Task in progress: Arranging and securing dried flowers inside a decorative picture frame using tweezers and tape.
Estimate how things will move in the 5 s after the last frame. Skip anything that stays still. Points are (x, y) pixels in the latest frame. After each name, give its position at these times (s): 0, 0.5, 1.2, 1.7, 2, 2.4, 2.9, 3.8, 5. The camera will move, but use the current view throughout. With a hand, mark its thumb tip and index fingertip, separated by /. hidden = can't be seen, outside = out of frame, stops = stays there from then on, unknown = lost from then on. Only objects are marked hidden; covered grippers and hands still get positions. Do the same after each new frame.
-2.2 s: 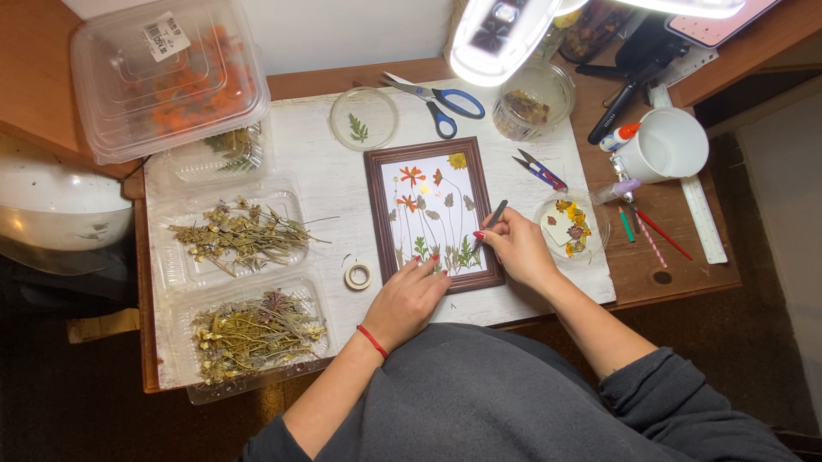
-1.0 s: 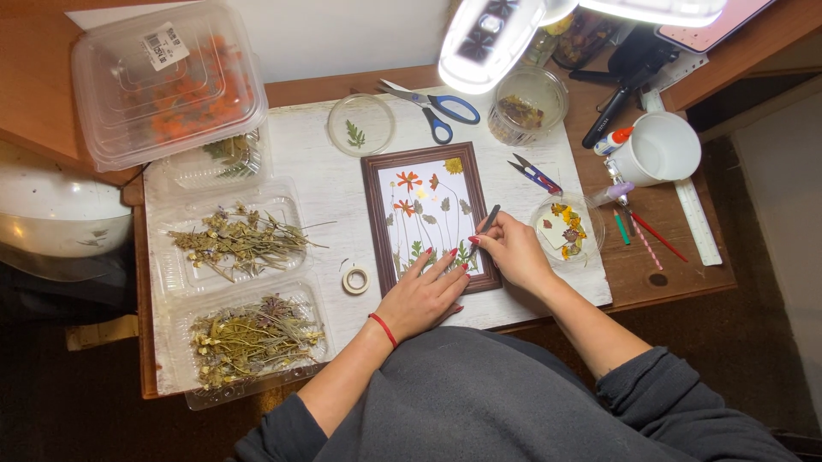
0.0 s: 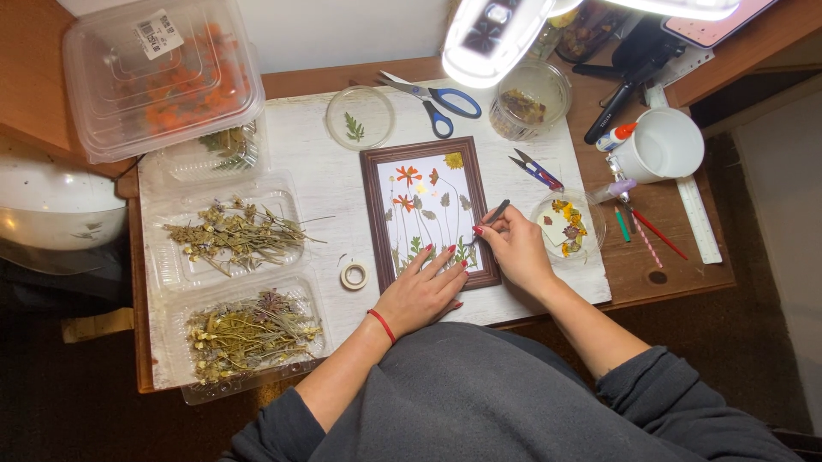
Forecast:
metal tweezers: (489, 221) (507, 208) (551, 211) (529, 237) (513, 276) (458, 301) hidden hidden (454, 313)
small roll of white tape: (353, 276) (353, 276) (353, 276) (351, 272) (388, 299) (425, 317) (436, 310) (426, 319) (428, 328)
left hand: (460, 301)/(463, 272) (451, 288)/(451, 259) (356, 292)/(342, 279) (359, 290)/(351, 278) (378, 312)/(384, 310) (432, 344)/(430, 304) (436, 338)/(451, 325) (426, 345)/(431, 290) (437, 359)/(437, 300)
right hand: (480, 229)/(486, 223) (500, 213)/(504, 207) (541, 217)/(546, 206) (519, 244)/(523, 237) (515, 264)/(503, 278) (442, 328)/(437, 301) (451, 333)/(443, 298) (446, 331)/(447, 304) (442, 333)/(447, 321)

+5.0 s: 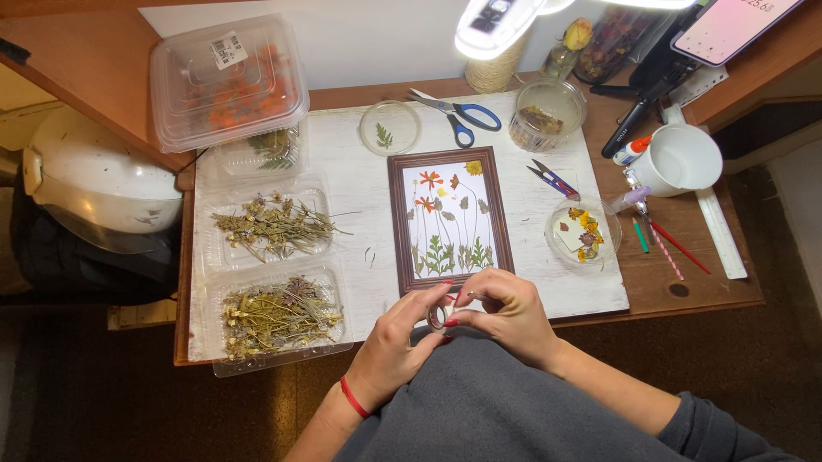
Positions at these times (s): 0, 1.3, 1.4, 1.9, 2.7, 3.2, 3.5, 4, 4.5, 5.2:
metal tweezers: (465, 299) hidden hidden (525, 193) (512, 191) (514, 194) stops
small roll of white tape: (441, 314) (442, 317) (441, 315) (445, 316) (436, 314) (426, 307) (423, 306) (423, 305) (436, 308) (444, 326)
blue-handled scissors: (453, 112) (453, 112) (453, 112) (453, 112) (453, 112) (450, 109) (448, 113) (453, 99) (539, 259) (528, 301)
left hand: (448, 339)/(450, 282) (453, 334)/(452, 308) (455, 333)/(453, 306) (454, 331)/(449, 301) (447, 329)/(442, 299) (436, 322)/(428, 293) (432, 322)/(425, 291) (434, 322)/(426, 290) (445, 327)/(439, 292) (452, 347)/(448, 308)
right hand: (454, 317)/(459, 307) (458, 313)/(467, 285) (477, 276)/(479, 254) (525, 208)/(526, 174) (523, 192)/(524, 188) (475, 131)/(471, 113) (468, 135)/(471, 109) (460, 120)/(465, 115) (540, 291)/(518, 239) (553, 315)/(514, 283)

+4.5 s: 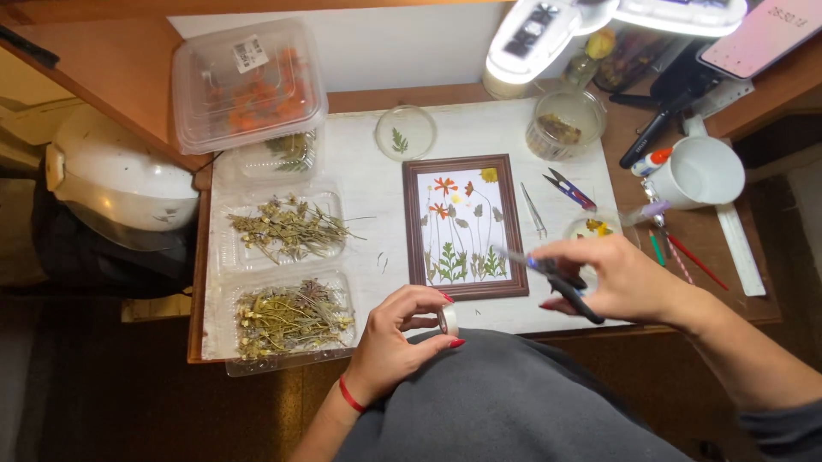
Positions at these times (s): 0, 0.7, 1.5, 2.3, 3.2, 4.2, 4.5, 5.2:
small roll of white tape: (447, 321) (455, 339) (456, 339) (456, 340) (450, 333) hidden hidden (376, 268)
blue-handled scissors: (550, 273) (538, 318) (533, 315) (524, 315) (520, 312) (470, 128) stops
small cut piece of tape: hidden hidden hidden hidden (451, 297) (391, 238) (410, 245) (435, 281)
left hand: (455, 340)/(450, 305) (462, 361)/(459, 322) (464, 358)/(461, 320) (463, 359)/(464, 321) (460, 357)/(456, 304) (383, 272)/(389, 240) (394, 253)/(406, 241) (422, 288)/(439, 281)
right hand: (550, 306)/(529, 254) (562, 330)/(524, 297) (560, 327)/(519, 297) (548, 334)/(510, 299) (544, 355)/(513, 302) (473, 150)/(482, 124) (473, 147)/(474, 123) (451, 288)/(456, 261)

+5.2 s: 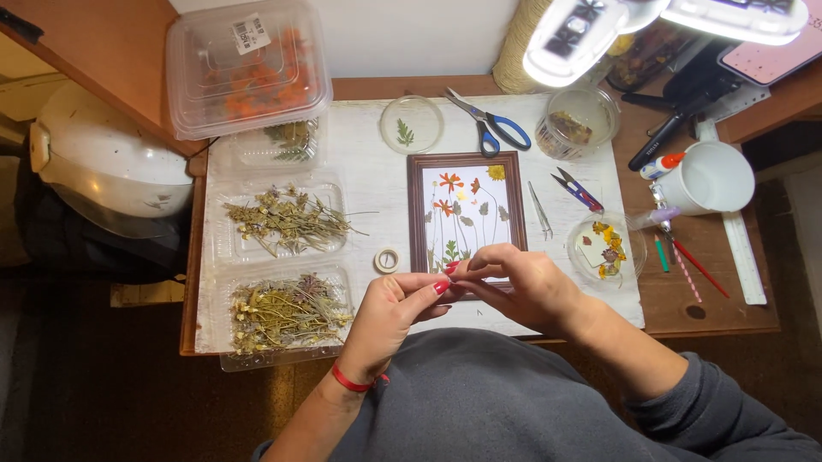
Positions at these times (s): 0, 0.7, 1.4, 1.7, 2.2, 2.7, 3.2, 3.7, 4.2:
metal tweezers: (539, 209) (539, 209) (539, 209) (539, 209) (539, 209) (539, 209) (539, 209) (541, 207) (521, 215)
left hand: (437, 285)/(454, 279) (440, 294)/(456, 287) (438, 293)/(454, 285) (434, 291)/(447, 282) (422, 295)/(433, 280) (429, 302)/(445, 278) (439, 307)/(457, 278) (437, 308)/(455, 278) (442, 300)/(454, 267)
right hand: (467, 286)/(474, 259) (469, 302)/(475, 283) (466, 294)/(486, 275) (483, 294)/(508, 282) (508, 316)/(509, 308) (518, 296)/(508, 283) (549, 212)/(555, 211) (549, 217)/(557, 214) (516, 234)/(513, 223)

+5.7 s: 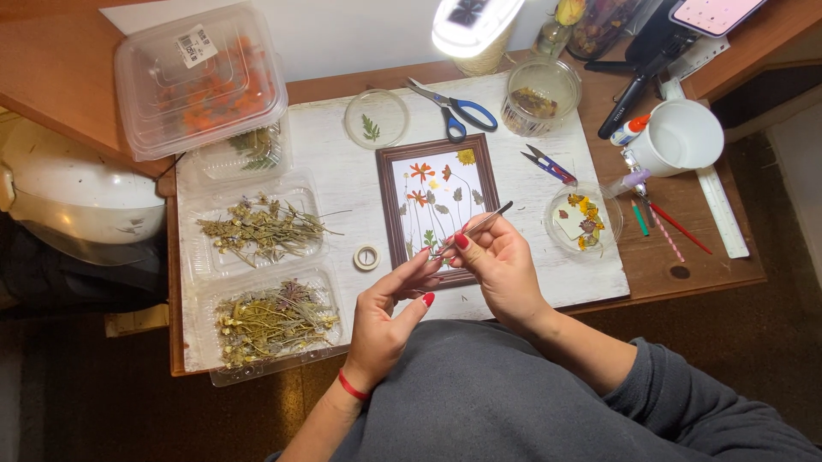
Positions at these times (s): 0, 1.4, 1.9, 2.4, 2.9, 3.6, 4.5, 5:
metal tweezers: (473, 231) (545, 195) (546, 195) (541, 200) (521, 200) (498, 203) (495, 206) (495, 211)
left hand: (426, 299)/(426, 250) (473, 251)/(464, 229) (475, 256)/(468, 224) (475, 258)/(466, 231) (475, 259)/(468, 236) (475, 255)/(470, 236) (475, 255)/(471, 236) (477, 257)/(475, 245)
right hand: (463, 239)/(463, 232) (532, 205)/(536, 200) (530, 208)/(534, 203) (526, 212)/(529, 206) (511, 210)/(513, 206) (493, 215)/(494, 211) stops

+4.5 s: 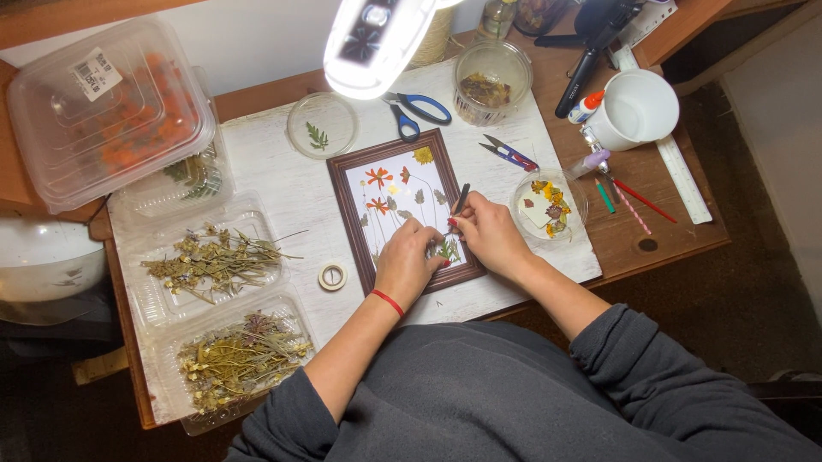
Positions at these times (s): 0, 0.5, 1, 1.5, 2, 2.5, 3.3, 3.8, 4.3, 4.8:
metal tweezers: (457, 210) (457, 216) (456, 228) (455, 233) (457, 231) (473, 222) (471, 222) (469, 218) (457, 216) (453, 213)
right hand: (454, 219)/(460, 214) (456, 221)/(460, 217) (456, 231)/(455, 224) (455, 237)/(454, 229) (458, 233)/(457, 223) (470, 232)/(468, 225) (468, 230)/(467, 223) (467, 225)/(465, 218) (455, 228)/(454, 223) (451, 224)/(453, 223)

